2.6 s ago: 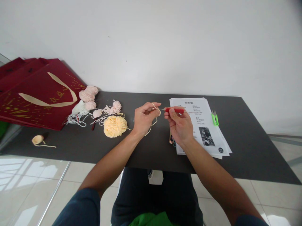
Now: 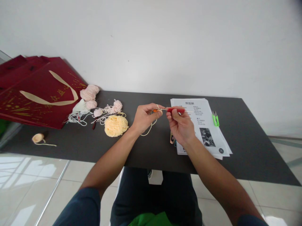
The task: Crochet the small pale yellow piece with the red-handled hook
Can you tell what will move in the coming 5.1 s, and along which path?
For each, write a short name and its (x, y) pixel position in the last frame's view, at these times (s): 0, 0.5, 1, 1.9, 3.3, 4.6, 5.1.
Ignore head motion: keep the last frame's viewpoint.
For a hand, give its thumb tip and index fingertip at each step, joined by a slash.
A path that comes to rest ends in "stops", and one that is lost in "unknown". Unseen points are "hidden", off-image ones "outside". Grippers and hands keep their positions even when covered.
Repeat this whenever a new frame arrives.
red-handled crochet hook: (175, 110) (173, 111) (179, 112) (182, 115) (177, 115) (179, 110) (177, 110)
left hand: (165, 113)/(164, 109) (162, 112)/(163, 102) (159, 112)/(161, 102) (158, 110)/(158, 101) (161, 110)/(159, 98) (163, 112)/(162, 108) (161, 111)/(162, 105)
right hand: (172, 109)/(173, 109) (169, 109)/(170, 110) (172, 111)/(176, 110) (172, 113)/(176, 112) (170, 114)/(171, 111) (174, 108)/(175, 109) (173, 108)/(173, 108)

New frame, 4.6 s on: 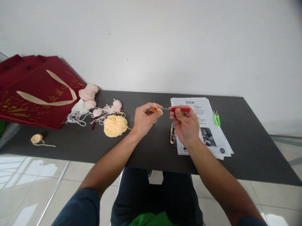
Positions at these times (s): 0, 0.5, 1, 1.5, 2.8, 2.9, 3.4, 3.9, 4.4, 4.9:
red-handled crochet hook: (180, 109) (177, 109) (176, 112) (174, 116) (184, 112) (183, 112) (177, 110) stops
left hand: (164, 112)/(162, 108) (162, 110)/(162, 104) (162, 109)/(158, 99) (159, 107)/(157, 98) (158, 114)/(161, 106) (158, 114)/(161, 107) (162, 111)/(161, 104) (163, 111)/(162, 100) (164, 113)/(163, 103) (164, 109)/(163, 105)
right hand: (175, 108)/(176, 108) (173, 107)/(173, 107) (170, 110)/(172, 108) (166, 116)/(167, 110) (175, 112)/(179, 111) (176, 112)/(179, 111) (174, 108)/(175, 108) stops

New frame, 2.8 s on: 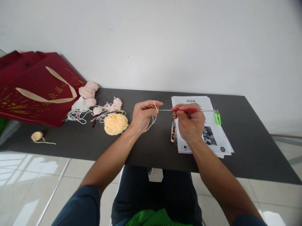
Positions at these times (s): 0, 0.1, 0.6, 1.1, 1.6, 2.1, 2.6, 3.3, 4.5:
red-handled crochet hook: (185, 110) (185, 110) (178, 108) (175, 109) (176, 109) (176, 109) (174, 109) (176, 109) (180, 116)
small pale yellow crochet piece: (155, 112) (155, 112) (158, 109) (160, 109) (161, 110) (161, 109) (161, 109) (158, 109) (157, 108)
left hand: (159, 112)/(162, 104) (159, 112)/(162, 105) (163, 109)/(163, 102) (164, 109)/(163, 98) (164, 112)/(164, 101) (165, 107)/(164, 103) (166, 111)/(164, 102) (162, 109)/(161, 102) (160, 108)/(157, 100)
right hand: (176, 110)/(181, 109) (177, 110)/(181, 109) (176, 107)/(176, 107) (172, 108)/(173, 107) (174, 107)/(174, 107) (174, 108)/(174, 107) (173, 108)/(173, 108) (173, 107)/(175, 107) (173, 113)/(175, 112)

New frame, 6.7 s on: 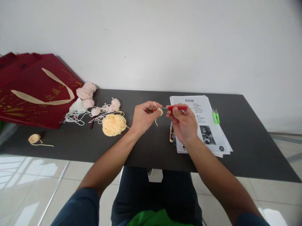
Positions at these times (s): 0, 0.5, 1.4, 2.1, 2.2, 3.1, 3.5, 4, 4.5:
red-handled crochet hook: (176, 107) (175, 108) (175, 110) (176, 110) (177, 109) (182, 110) (182, 110) (179, 107) (173, 109)
small pale yellow crochet piece: (159, 112) (157, 109) (159, 109) (158, 110) (158, 111) (154, 114) (153, 117) (159, 112) (159, 110)
left hand: (163, 111)/(162, 107) (162, 110)/(161, 99) (162, 108)/(159, 99) (161, 109)/(158, 96) (161, 110)/(159, 97) (157, 114)/(160, 104) (154, 116)/(162, 108) (163, 112)/(162, 107) (161, 111)/(162, 101)

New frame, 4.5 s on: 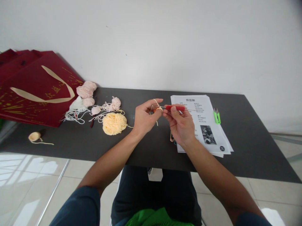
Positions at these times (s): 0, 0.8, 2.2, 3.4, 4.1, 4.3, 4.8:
red-handled crochet hook: (175, 108) (184, 110) (184, 112) (175, 120) (171, 119) (172, 117) (178, 116)
left hand: (162, 110)/(163, 100) (159, 110)/(160, 100) (160, 108)/(158, 100) (157, 106)/(155, 100) (160, 106)/(157, 96) (158, 105)/(158, 95) (161, 109)/(159, 99)
right hand: (172, 106)/(173, 107) (177, 109)/(181, 108) (177, 111)/(182, 110) (169, 118)/(170, 116) (164, 119)/(164, 115) (165, 118)/(166, 114) (171, 115)/(171, 114)

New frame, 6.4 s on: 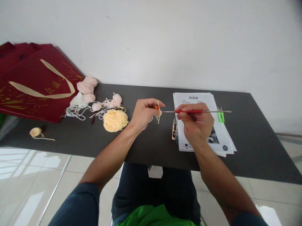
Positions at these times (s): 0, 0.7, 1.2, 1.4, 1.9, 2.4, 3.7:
red-handled crochet hook: (189, 112) (181, 106) (181, 106) (179, 110) (175, 114) (184, 106) (189, 107)
small pale yellow crochet piece: (159, 113) (162, 108) (162, 107) (162, 107) (161, 106) (162, 108) (155, 114)
left hand: (161, 113)/(164, 106) (166, 108)/(166, 104) (166, 106)/(164, 95) (166, 104)/(163, 94) (163, 103)/(162, 91) (166, 108)/(164, 94) (159, 113)/(166, 107)
right hand: (177, 111)/(184, 110) (176, 104)/(178, 104) (176, 104)/(178, 104) (172, 109)/(174, 103) (168, 115)/(169, 109) (178, 106)/(180, 104) (184, 106)/(185, 107)

